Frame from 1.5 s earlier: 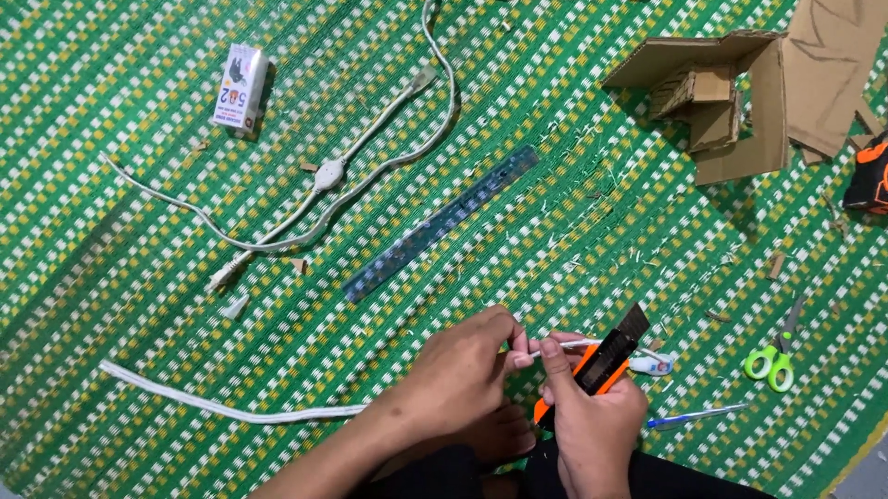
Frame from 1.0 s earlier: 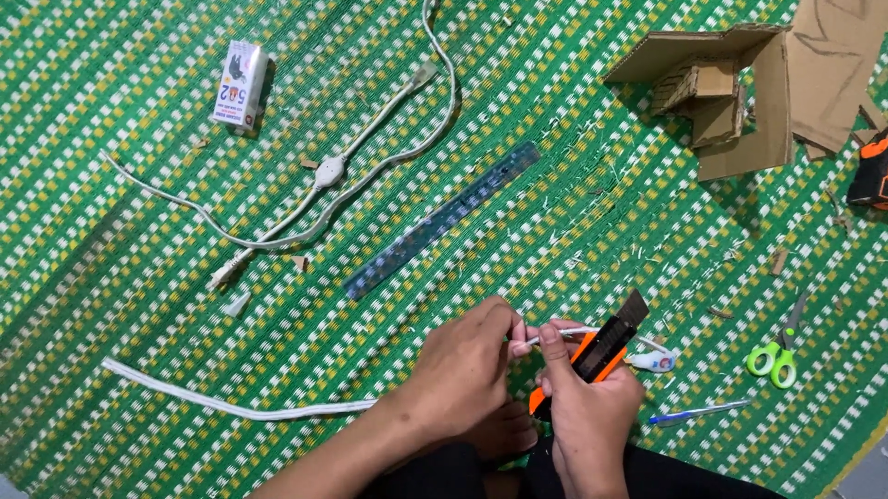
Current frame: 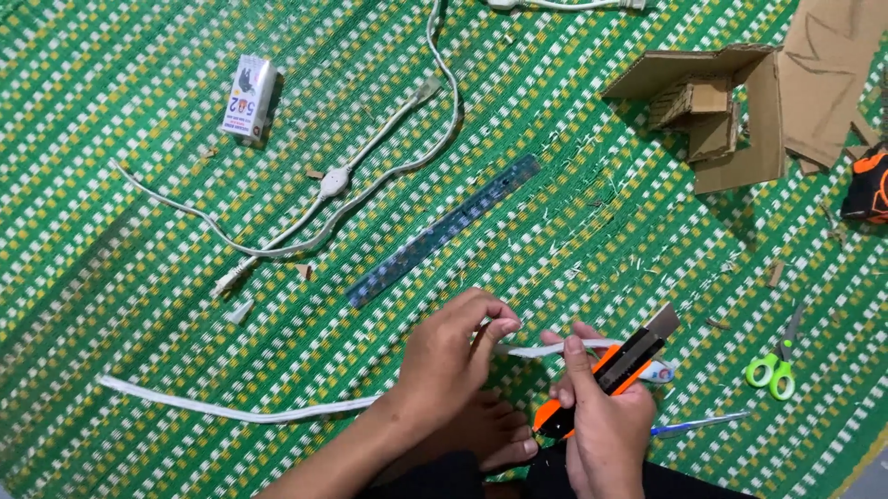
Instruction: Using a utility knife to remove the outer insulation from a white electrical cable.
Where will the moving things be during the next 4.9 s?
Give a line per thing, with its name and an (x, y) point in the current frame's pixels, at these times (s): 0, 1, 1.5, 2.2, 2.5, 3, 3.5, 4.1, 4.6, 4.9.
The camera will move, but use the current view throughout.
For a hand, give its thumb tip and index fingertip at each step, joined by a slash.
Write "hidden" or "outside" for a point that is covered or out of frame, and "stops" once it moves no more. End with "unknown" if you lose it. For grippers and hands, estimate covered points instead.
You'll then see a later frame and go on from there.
orange and black utility knife: (613, 370) (600, 364) (600, 363) (586, 359) (585, 359) (599, 364) (611, 368) (575, 346) (579, 341) (588, 351)
flat white electrical cable: (366, 402) (367, 391) (358, 399) (379, 389) (382, 387) (380, 391) (385, 386) (360, 399) (331, 408) (317, 402)
left hand: (507, 324)/(508, 323) (532, 358)/(525, 369) (522, 364)/(530, 367) (517, 342)/(509, 357) (511, 346)/(506, 356) (536, 358)/(527, 362) (540, 362)/(543, 365) (519, 351)/(523, 362) (515, 371)/(522, 362) (522, 393)/(510, 358)
right hand: (569, 345)/(571, 334) (557, 345)/(560, 332) (556, 346)/(560, 328) (543, 343)/(542, 324) (544, 345)/(554, 334) (558, 348)/(558, 328) (566, 349)/(569, 334) (540, 332)/(534, 311) (539, 327)/(540, 310) (555, 338)/(540, 323)

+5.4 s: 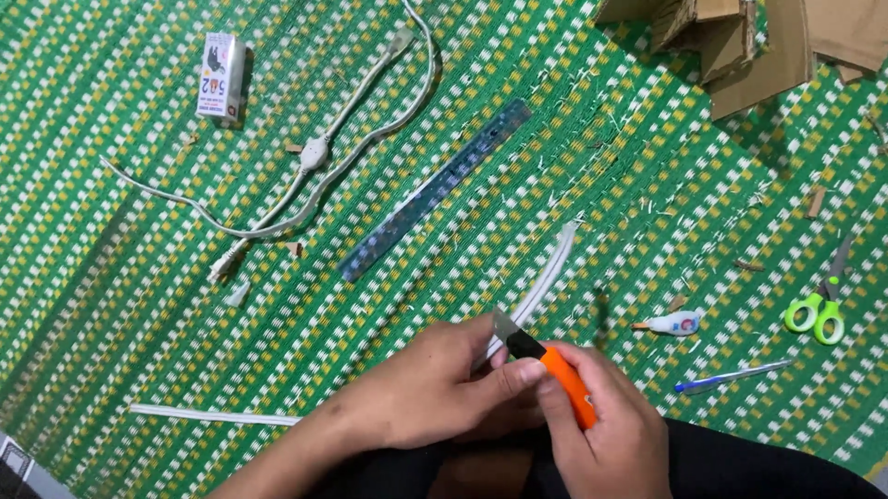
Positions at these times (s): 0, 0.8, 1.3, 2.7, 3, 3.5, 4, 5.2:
orange and black utility knife: (561, 374) (556, 378) (561, 380) (556, 372) (553, 367) (556, 361) (555, 362) (537, 371)
flat white electrical cable: (294, 421) (302, 422) (298, 427) (300, 425) (300, 424) (346, 365) (329, 301) (315, 291)
left hand: (527, 376)/(494, 382) (520, 369)/(482, 378) (526, 384)/(483, 378) (519, 362)/(483, 371) (516, 359)/(483, 368) (514, 347)/(468, 356) (483, 322)/(472, 318) (460, 312)/(443, 333)
right hand: (543, 388)/(553, 352) (527, 386)/(557, 354) (539, 400)/(549, 353) (531, 379)/(552, 339) (527, 375)/(549, 337) (528, 364)/(558, 329) (528, 368)/(553, 327) (512, 375)/(540, 342)

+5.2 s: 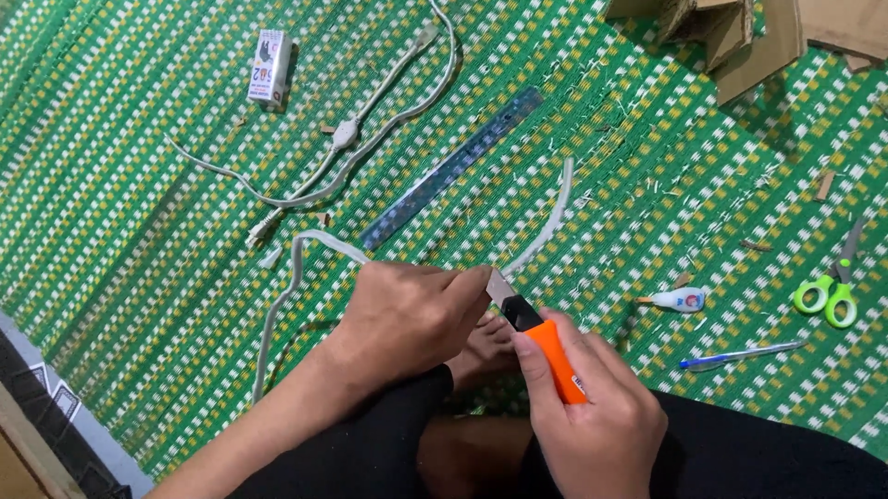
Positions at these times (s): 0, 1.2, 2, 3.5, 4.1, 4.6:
orange and black utility knife: (549, 345) (569, 327) (552, 331) (549, 324) (548, 332) (542, 322)
flat white electrical cable: (347, 249) (354, 260) stops
left hand: (477, 281)/(460, 298) (486, 283)/(466, 302) (501, 303)/(483, 289) (482, 289)/(478, 286) (478, 284)/(478, 283) (480, 285)/(475, 290)
right hand: (525, 347)/(555, 318) (546, 327)/(567, 303) (532, 332)/(559, 310) (527, 325)/(554, 303) (525, 329)/(551, 306) (522, 320)/(547, 299)

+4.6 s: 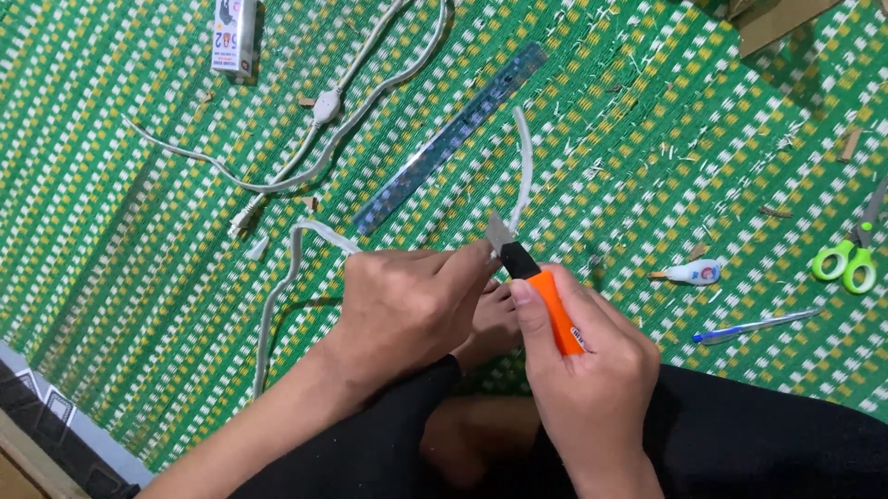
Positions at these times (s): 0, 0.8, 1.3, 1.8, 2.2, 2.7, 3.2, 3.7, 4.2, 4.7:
orange and black utility knife: (547, 295) (564, 296) (554, 310) (566, 312) (552, 316) (546, 309) (540, 306) (535, 299) (521, 292) (654, 277)
flat white electrical cable: (337, 240) (344, 239) (340, 236) (358, 238) (350, 250) (338, 258) (339, 258) (333, 259) (332, 262) (326, 265)
left hand: (476, 258)/(471, 264) (480, 256)/(482, 254) (475, 249)/(475, 256) (490, 260)/(488, 257) (490, 264)/(473, 262) (494, 280)/(467, 272) (477, 260)/(464, 274) (473, 254)/(457, 274) (465, 253)/(449, 276) (470, 242)/(451, 268)
right hand: (524, 294)/(551, 269) (538, 295)/(560, 269) (532, 312)/(552, 283) (554, 320)/(555, 301) (532, 323)/(549, 298) (518, 312)/(548, 291) (519, 310)/(549, 286) (515, 297)/(544, 275) (503, 289)/(533, 268) (631, 273)/(660, 256)

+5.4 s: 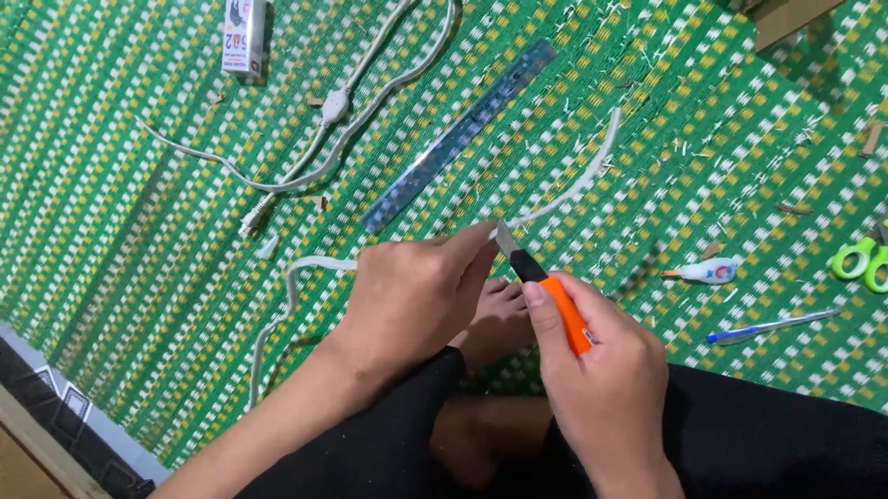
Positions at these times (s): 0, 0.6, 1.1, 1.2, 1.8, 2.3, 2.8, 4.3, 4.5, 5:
orange and black utility knife: (558, 297) (554, 295) (548, 293) (549, 291) (558, 293) (560, 292) (559, 287) (543, 269) (546, 261) (544, 276)
flat white electrical cable: (337, 263) (338, 254) stops
left hand: (481, 247)/(485, 233) (484, 248)/(483, 244) (482, 248)/(480, 251) (483, 248)/(481, 254) (481, 245)/(484, 244) (485, 241)/(492, 234) (489, 238)/(493, 226) (480, 233)/(480, 221) (484, 237)/(479, 223) (480, 237)/(481, 233)
right hand: (532, 301)/(557, 284) (530, 296)/(558, 284) (529, 290)/(555, 272) (530, 292)/(556, 272) (533, 295)/(558, 276) (534, 292)/(552, 274) (535, 284)/(558, 266) (525, 262)/(550, 250) (529, 253)/(559, 244) (523, 272)/(553, 257)

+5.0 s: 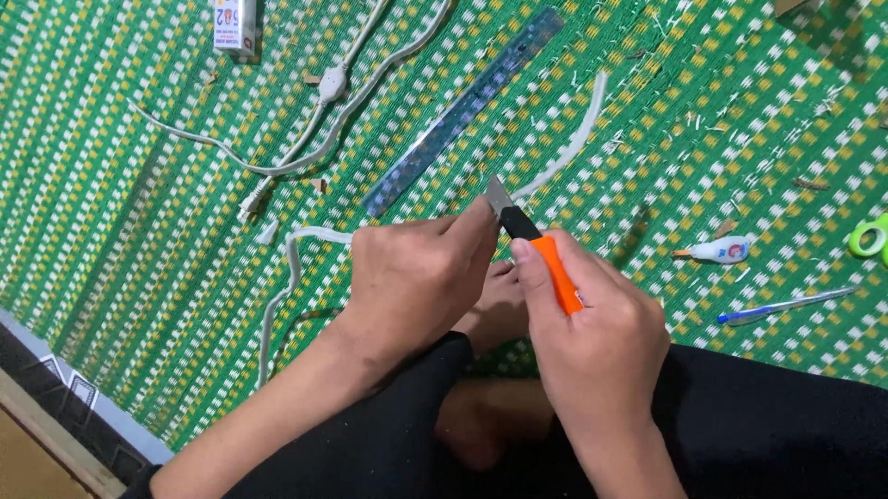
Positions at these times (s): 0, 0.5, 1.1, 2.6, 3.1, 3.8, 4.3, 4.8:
orange and black utility knife: (548, 258) (543, 255) (573, 281) (557, 311) (569, 314) (577, 307) stops
flat white electrical cable: (333, 236) (333, 236) (342, 239) (381, 251) (390, 250) (392, 246) (402, 249) (411, 255)
left hand: (480, 218)/(480, 213) (479, 219)/(485, 199) (488, 214)/(484, 213) (504, 251)/(512, 235) (534, 302)/(539, 291) (521, 231)/(532, 219) (530, 237)/(539, 228) (536, 244)/(542, 242)
right hand: (526, 254)/(557, 237) (524, 252)/(554, 230) (587, 273)/(543, 278) (552, 269)/(541, 309) (562, 269)/(551, 314) (572, 263)/(557, 304) (575, 269)/(567, 303) (564, 267)/(561, 303)

